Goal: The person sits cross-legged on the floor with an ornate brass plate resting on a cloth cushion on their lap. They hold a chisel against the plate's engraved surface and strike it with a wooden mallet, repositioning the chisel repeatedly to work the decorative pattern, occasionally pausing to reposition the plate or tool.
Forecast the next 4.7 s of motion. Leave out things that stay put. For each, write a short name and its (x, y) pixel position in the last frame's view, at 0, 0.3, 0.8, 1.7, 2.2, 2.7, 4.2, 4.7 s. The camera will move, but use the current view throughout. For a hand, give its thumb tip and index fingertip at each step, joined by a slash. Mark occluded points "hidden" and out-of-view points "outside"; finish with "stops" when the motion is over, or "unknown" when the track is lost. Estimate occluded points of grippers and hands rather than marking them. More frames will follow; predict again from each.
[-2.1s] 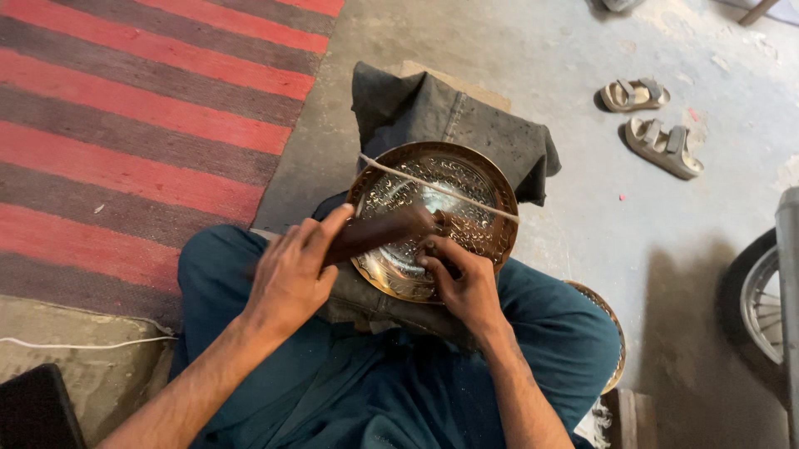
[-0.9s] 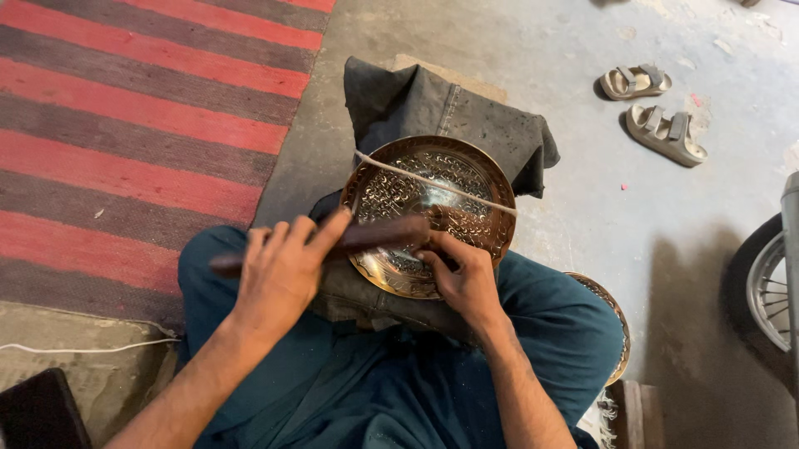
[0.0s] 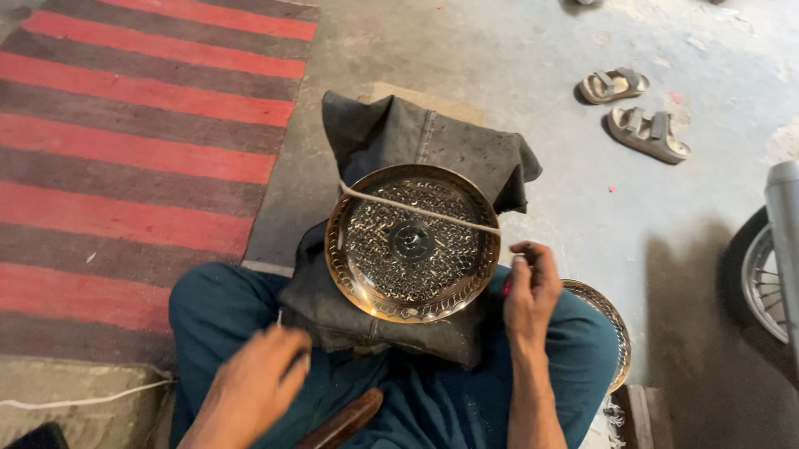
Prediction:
wooden mallet: (332, 428) (332, 428) (332, 428) (332, 428) (332, 428) (304, 424) (300, 314) (299, 314)
small metal chisel with red band: (514, 274) (501, 280) hidden hidden (545, 333) (415, 288) (390, 278) (398, 270)
left hand: (302, 372)/(301, 352) (348, 289)/(328, 286) (344, 209)/(345, 199) (332, 189)/(338, 197) (318, 404)/(315, 386) outside/(301, 401) (313, 337)/(298, 275) (309, 349)/(294, 289)
right hand: (520, 255)/(516, 244) (504, 247)/(497, 232) (505, 241)/(496, 239) (486, 271)/(489, 257) (540, 342)/(539, 327) (414, 308)/(409, 288) (397, 291)/(386, 271) (401, 285)/(395, 263)

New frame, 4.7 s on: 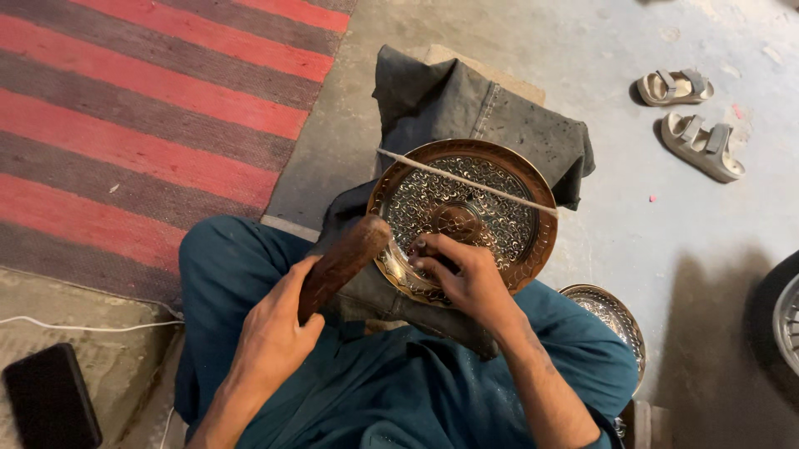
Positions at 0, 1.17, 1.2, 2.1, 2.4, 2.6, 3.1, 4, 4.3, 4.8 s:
wooden mallet: (325, 278) (322, 267) (322, 266) (329, 264) (328, 275) (327, 275) (320, 268) (341, 252) (339, 256) (344, 249)
small metal chisel with red band: (419, 248) (419, 254) (419, 253) (417, 245) (416, 250) (418, 250) (436, 241) (431, 253) (437, 243) (439, 244)
left hand: (318, 313)/(312, 252) (321, 281)/(331, 223) (320, 281)/(331, 223) (322, 281)/(322, 221) (319, 284)/(327, 228) (315, 281)/(327, 229) (313, 295)/(309, 234) (318, 263)/(351, 213) (322, 286)/(339, 218) (335, 272)/(343, 203)
right hand: (420, 264)/(418, 241) (419, 260)/(418, 238) (419, 260)/(417, 238) (417, 260)/(416, 239) (418, 261)/(415, 239) (418, 262)/(413, 239) (429, 255)/(430, 236) (429, 263)/(429, 242) (434, 257)/(437, 235) (434, 256)/(438, 234)

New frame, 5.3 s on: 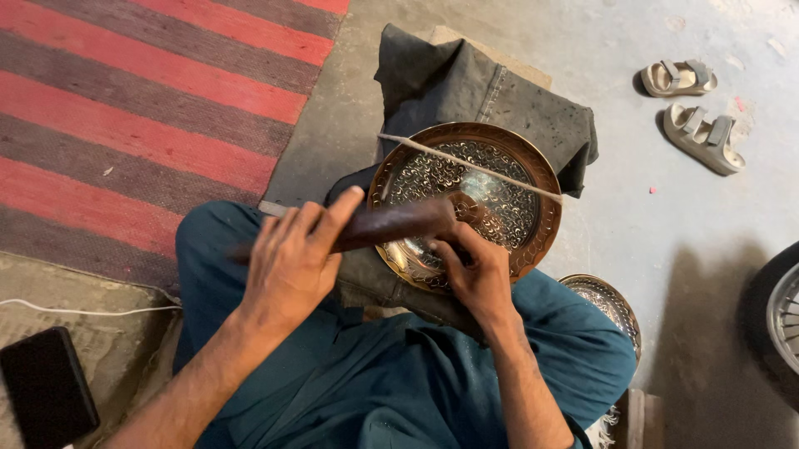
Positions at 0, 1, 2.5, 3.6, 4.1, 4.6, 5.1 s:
wooden mallet: (346, 232) (335, 229) (352, 220) (362, 219) (341, 225) (358, 218) (338, 222)
left hand: (330, 247)/(356, 190) (330, 242)/(347, 190) (337, 248)/(356, 181) (340, 247)/(368, 182) (335, 228)/(375, 187) (336, 236)/(369, 184) (333, 225)/(370, 183)
right hand: (435, 246)/(434, 232) (433, 244)/(431, 223) (442, 244)/(446, 225) stops

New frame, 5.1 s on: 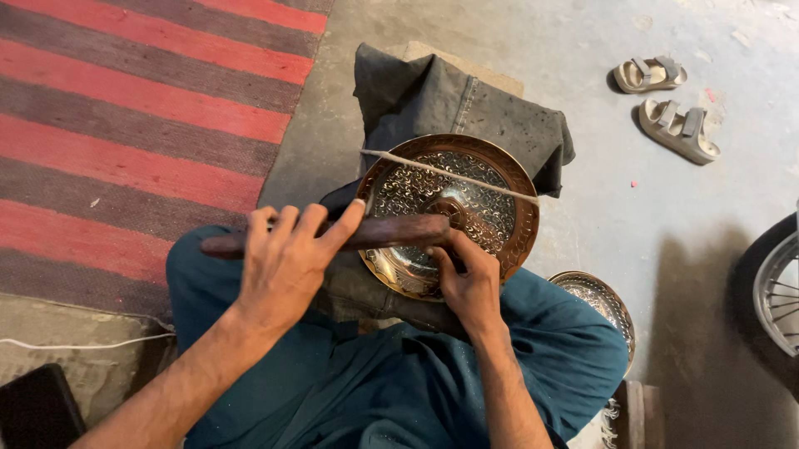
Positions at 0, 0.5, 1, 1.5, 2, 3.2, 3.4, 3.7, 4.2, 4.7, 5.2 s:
wooden mallet: (328, 237) (322, 234) (343, 240) (337, 228) (348, 230) (352, 231) (354, 230) (342, 230) (363, 219) (349, 235) (348, 224)
small metal chisel with red band: (441, 247) (439, 240) (448, 251) (448, 262) (447, 251) (446, 256) (445, 255) (451, 267) (443, 249) (456, 263) (452, 265)
left hand: (324, 241)/(357, 197) (310, 241)/(352, 196) (326, 268)/(348, 205) (337, 226)/(386, 193) (328, 251)/(364, 192) (337, 238)/(375, 196) (337, 237)/(376, 197) (336, 237)/(381, 196) (342, 235)/(372, 182) (326, 265)/(352, 202) (334, 244)/(383, 188)
right hand: (433, 249)/(434, 230) (436, 250)/(436, 229) (441, 260)/(446, 241) (438, 264)/(443, 251) (439, 259)/(446, 241) (440, 260)/(448, 247) (439, 261)/(445, 247) (437, 260)/(441, 244) (436, 259)/(440, 243) (442, 269)/(448, 256) (436, 271)/(451, 254)

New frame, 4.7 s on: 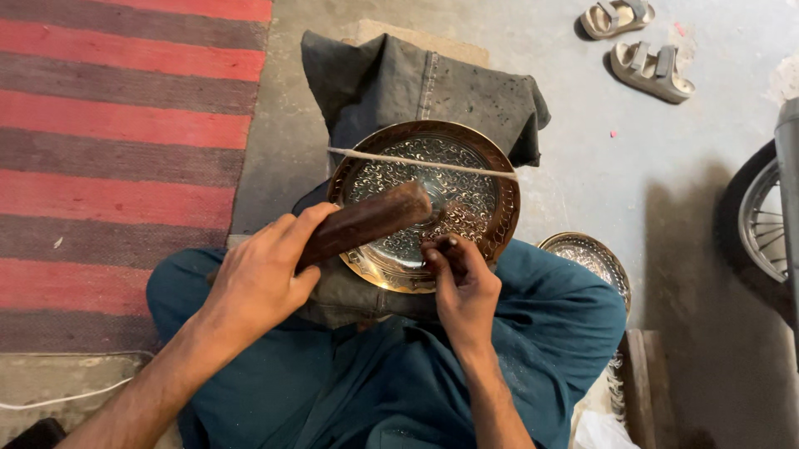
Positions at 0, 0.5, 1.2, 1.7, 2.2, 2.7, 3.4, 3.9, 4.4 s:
wooden mallet: (332, 236) (328, 225) (334, 222) (323, 225) (354, 222) (321, 217) (357, 209) (284, 267) (291, 279)
small metal chisel with red band: (446, 244) (442, 248) (441, 246) (442, 259) (441, 247) (440, 251) (437, 242) (454, 245) (416, 234)
left hand: (313, 270)/(329, 201) (318, 247)/(358, 183) (321, 236)/(360, 183) (326, 223)/(380, 186) (330, 222)/(376, 187) (325, 214)/(372, 182) (332, 223)/(368, 173) (292, 295)/(280, 247) (296, 312)/(281, 257)
right hand: (433, 253)/(437, 239) (427, 256)/(439, 236) (428, 252)/(437, 236) (426, 252)/(435, 239) (426, 251)/(437, 235) (424, 250)/(432, 235) (422, 250)/(435, 234) (445, 251)/(448, 233) (412, 246)/(414, 227)

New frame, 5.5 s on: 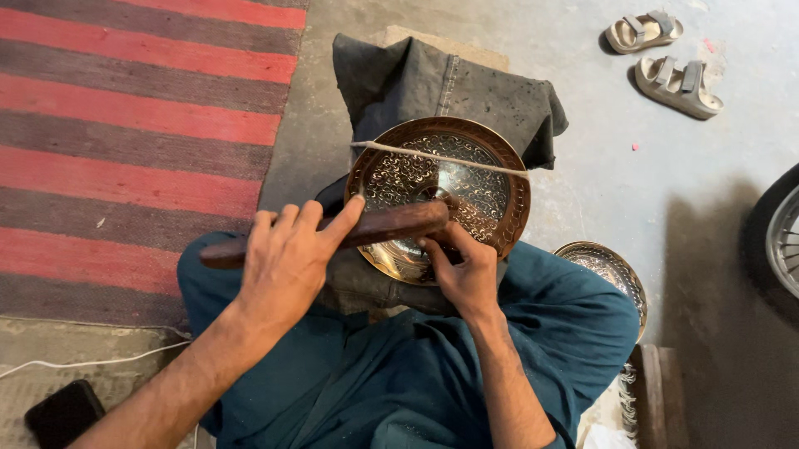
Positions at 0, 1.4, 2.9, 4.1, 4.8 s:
wooden mallet: (328, 234) (333, 230) (312, 228) (247, 336) (349, 365)
small metal chisel with red band: (433, 234) (432, 233) (473, 232) (511, 236) (534, 219)
left hand: (322, 249)/(359, 190) (319, 240)/(352, 189) (295, 253)/(315, 194) (257, 349)/(230, 320) (302, 334)/(305, 305)
right hand: (424, 242)/(426, 224) (426, 242)/(430, 229) (479, 226)/(480, 216) (500, 227)/(498, 224) (538, 211)/(527, 208)

